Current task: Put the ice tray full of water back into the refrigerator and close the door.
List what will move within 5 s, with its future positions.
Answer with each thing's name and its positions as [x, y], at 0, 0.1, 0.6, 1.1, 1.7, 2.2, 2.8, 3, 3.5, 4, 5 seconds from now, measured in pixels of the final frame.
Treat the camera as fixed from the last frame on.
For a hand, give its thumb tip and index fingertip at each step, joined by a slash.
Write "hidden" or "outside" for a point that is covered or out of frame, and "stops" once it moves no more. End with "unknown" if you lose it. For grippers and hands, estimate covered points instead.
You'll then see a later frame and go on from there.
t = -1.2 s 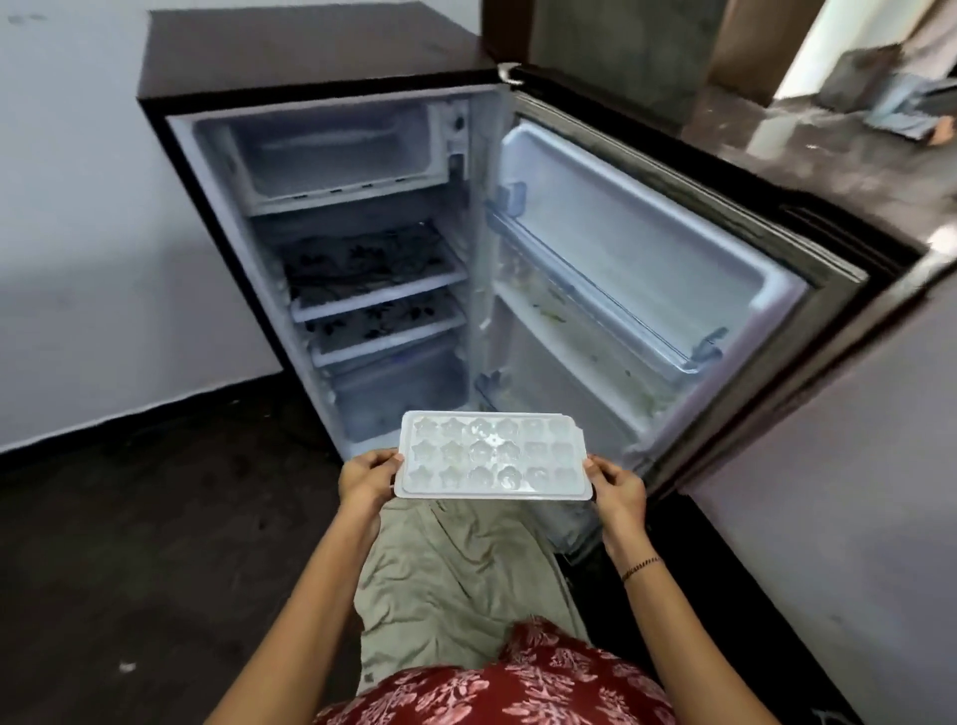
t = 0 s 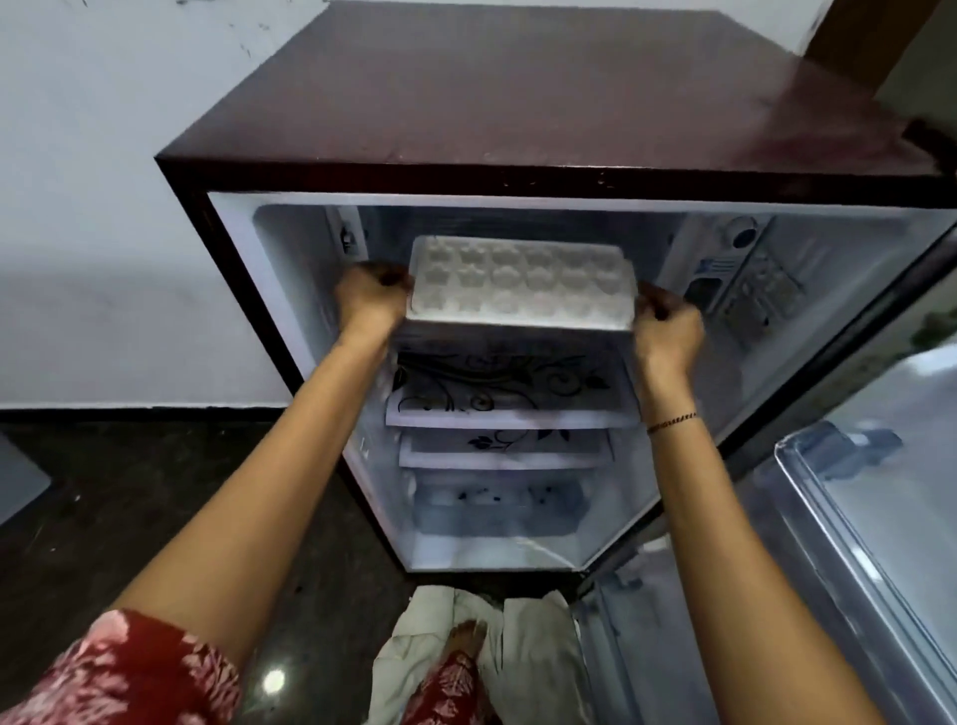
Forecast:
white plastic ice tray: [520, 283] [520, 274] [521, 247] [516, 222] [520, 230] [510, 230] stops
maroon refrigerator door: [830, 583] [830, 583] [830, 583] [830, 583] [830, 583] [830, 583] [830, 583] [830, 583] [825, 591] [765, 577] [574, 481]
left hand: [413, 279]/[411, 268] [409, 274]/[413, 269] [430, 235]/[423, 249] [432, 213]/[417, 221] [488, 267]/[459, 235] [579, 450]/[513, 362] outside unknown
right hand: [648, 299]/[645, 284] [643, 287]/[637, 273] [627, 251]/[619, 256] [622, 235]/[615, 231] [561, 281]/[564, 256] [639, 480]/[629, 405] unknown

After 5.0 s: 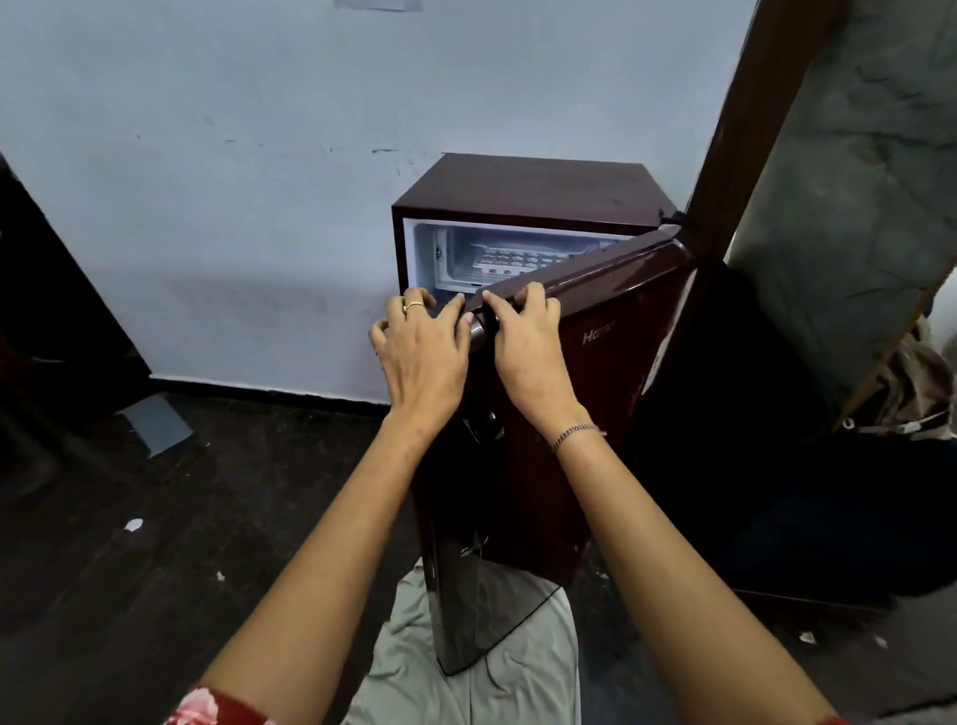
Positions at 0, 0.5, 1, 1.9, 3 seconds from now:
maroon refrigerator door: [550, 419] [499, 386] [497, 361] [507, 323] [512, 323]
left hand: [460, 312]/[454, 296] [425, 342]/[405, 280] [409, 348]/[387, 332] [407, 337]/[408, 314] [407, 329]/[409, 315]
right hand: [506, 318]/[493, 285] [421, 378]/[434, 380] [398, 398]/[410, 391] [401, 372]/[405, 362] [400, 356]/[408, 350]

